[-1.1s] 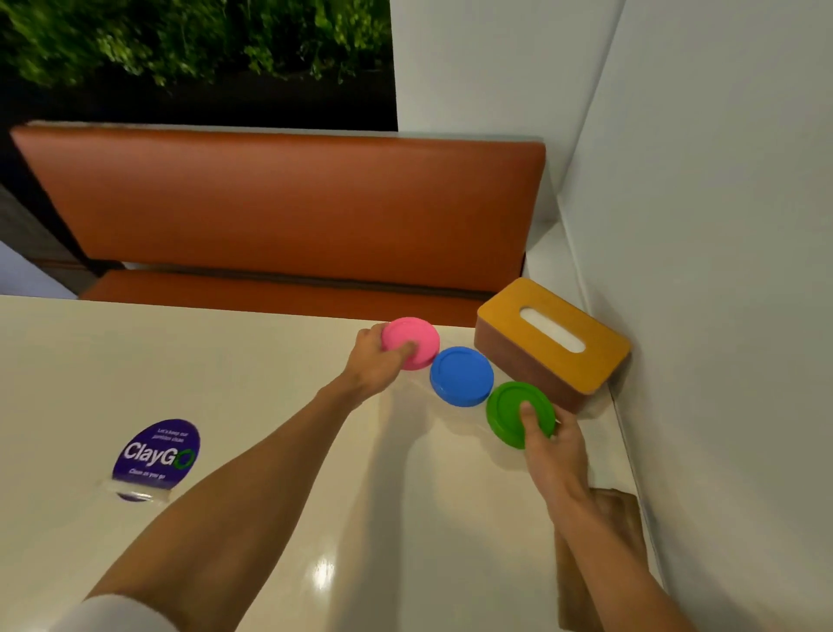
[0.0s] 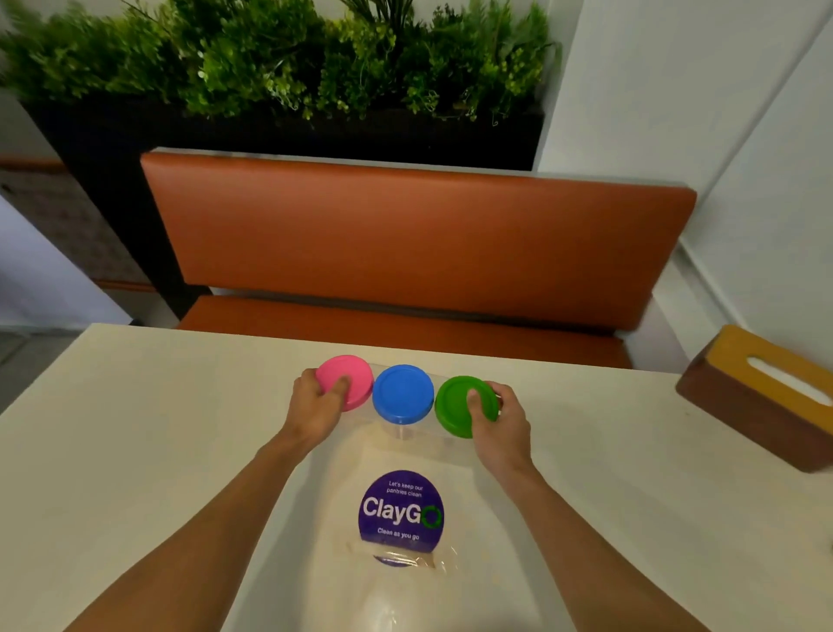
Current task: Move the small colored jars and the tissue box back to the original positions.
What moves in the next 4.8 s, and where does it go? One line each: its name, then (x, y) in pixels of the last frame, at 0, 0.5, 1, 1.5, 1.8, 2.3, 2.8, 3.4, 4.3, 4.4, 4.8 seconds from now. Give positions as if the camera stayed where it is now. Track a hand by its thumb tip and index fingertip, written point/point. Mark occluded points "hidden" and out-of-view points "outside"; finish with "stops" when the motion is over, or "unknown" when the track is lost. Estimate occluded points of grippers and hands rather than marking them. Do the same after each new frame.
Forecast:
set of three small jars with pink, blue and green lids: (404, 397) (397, 364) (398, 361) (389, 360) stops
brown tissue box with yellow lid: (768, 395) (768, 395) (768, 395) (768, 395) (768, 395) (768, 395) (749, 397) (725, 398) (718, 427) (713, 430) (713, 431)
left hand: (348, 380)/(324, 369) (349, 343)/(331, 341) (353, 342)/(334, 340) (360, 344)/(351, 322) (444, 377)/(450, 354) (698, 435)/(689, 404) (794, 383)/(749, 379) (755, 382)/(714, 379) (731, 381)/(695, 379) (726, 385)/(691, 382) (726, 387)/(690, 384)
right hand: (473, 390)/(486, 379) (455, 347)/(463, 344) (452, 342)/(460, 339) (479, 354)/(472, 348) (534, 392)/(515, 388) (800, 433)/(784, 428) outside/(832, 370) (784, 345)/(769, 353) (807, 400)/(797, 408) (803, 405)/(785, 410) (799, 404)/(781, 407)

